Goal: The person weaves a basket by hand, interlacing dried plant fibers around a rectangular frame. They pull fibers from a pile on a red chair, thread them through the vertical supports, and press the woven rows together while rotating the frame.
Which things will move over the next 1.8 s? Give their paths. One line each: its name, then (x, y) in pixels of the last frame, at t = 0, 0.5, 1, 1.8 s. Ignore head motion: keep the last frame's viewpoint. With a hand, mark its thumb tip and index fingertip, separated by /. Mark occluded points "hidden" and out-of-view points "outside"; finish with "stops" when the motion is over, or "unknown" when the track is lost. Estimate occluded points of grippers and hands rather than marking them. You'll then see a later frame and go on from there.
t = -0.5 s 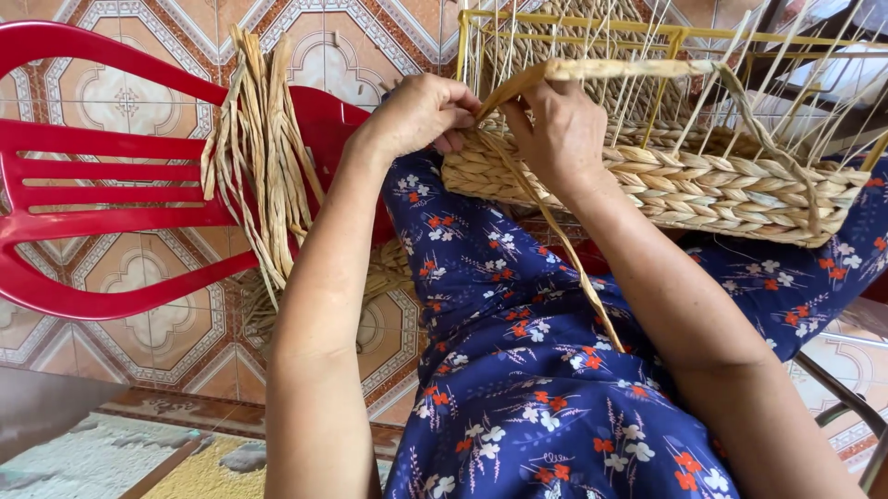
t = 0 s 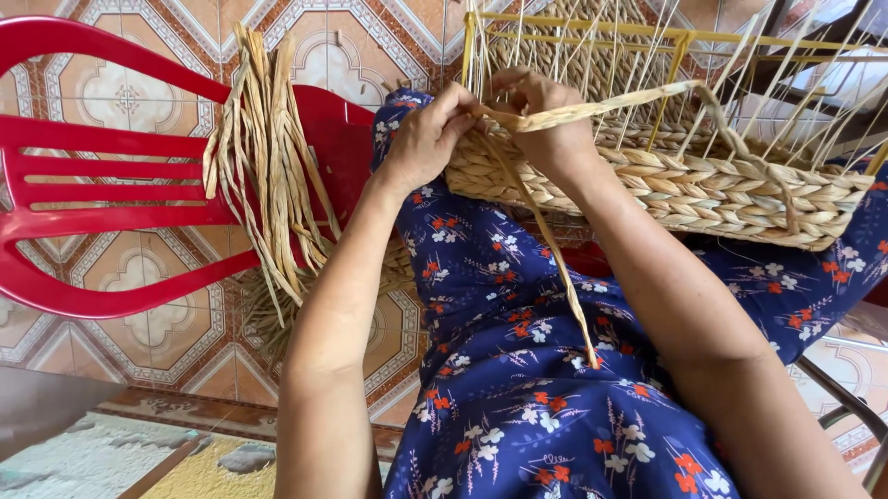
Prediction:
long dried fiber strand: (659, 93) (706, 66) (709, 88) (705, 133)
shorter dried fiber strand: (549, 238) (550, 246) (547, 242) (503, 131)
left hand: (470, 108)/(475, 111) (471, 111)/(475, 132) (481, 95)/(488, 102) (496, 108)/(498, 109)
right hand: (499, 101)/(499, 87) (497, 122)/(500, 116) (541, 160)/(508, 143) (508, 138)/(504, 135)

